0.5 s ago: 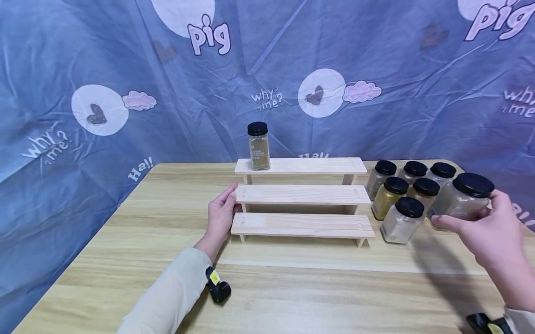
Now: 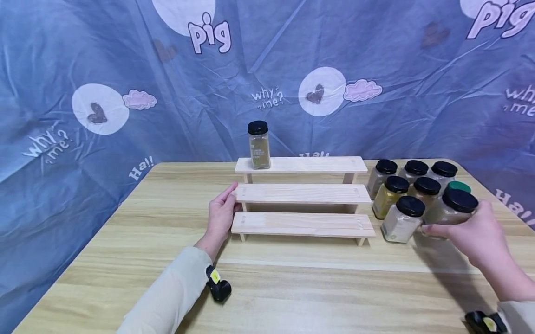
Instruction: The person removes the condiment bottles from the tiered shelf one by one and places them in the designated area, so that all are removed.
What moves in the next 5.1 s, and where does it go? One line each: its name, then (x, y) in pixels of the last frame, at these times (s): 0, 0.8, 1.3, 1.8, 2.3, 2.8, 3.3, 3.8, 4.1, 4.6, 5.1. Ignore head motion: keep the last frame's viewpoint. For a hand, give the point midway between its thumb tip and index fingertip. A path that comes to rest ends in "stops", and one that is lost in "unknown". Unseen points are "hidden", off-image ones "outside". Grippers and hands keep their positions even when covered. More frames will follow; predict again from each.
black-lidded jar of grey-brown spice: (447, 214) (436, 220) stops
right hand: (454, 221) (448, 221) (440, 221) (448, 209) (439, 162) (393, 142) (346, 136) (304, 140) (286, 145) (269, 145) (264, 144)

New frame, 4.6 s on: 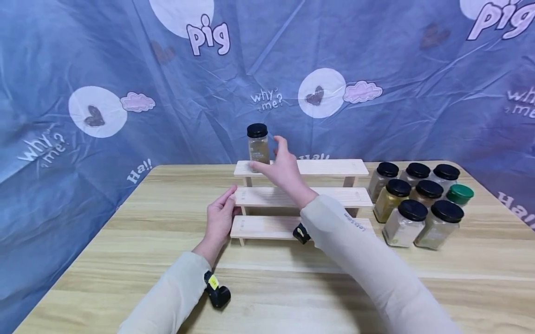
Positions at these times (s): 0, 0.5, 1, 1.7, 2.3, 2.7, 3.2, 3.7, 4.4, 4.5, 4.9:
black-lidded jar of brown spice: (258, 148) (259, 147) (259, 147) (274, 142) (293, 142) (313, 145) (343, 151) (404, 160) (484, 185) (489, 188) (506, 200)
right hand: (268, 148) (262, 147) (262, 146) (275, 143) (292, 145) (315, 149) (344, 156) (400, 165) (475, 191) (484, 193) (507, 203)

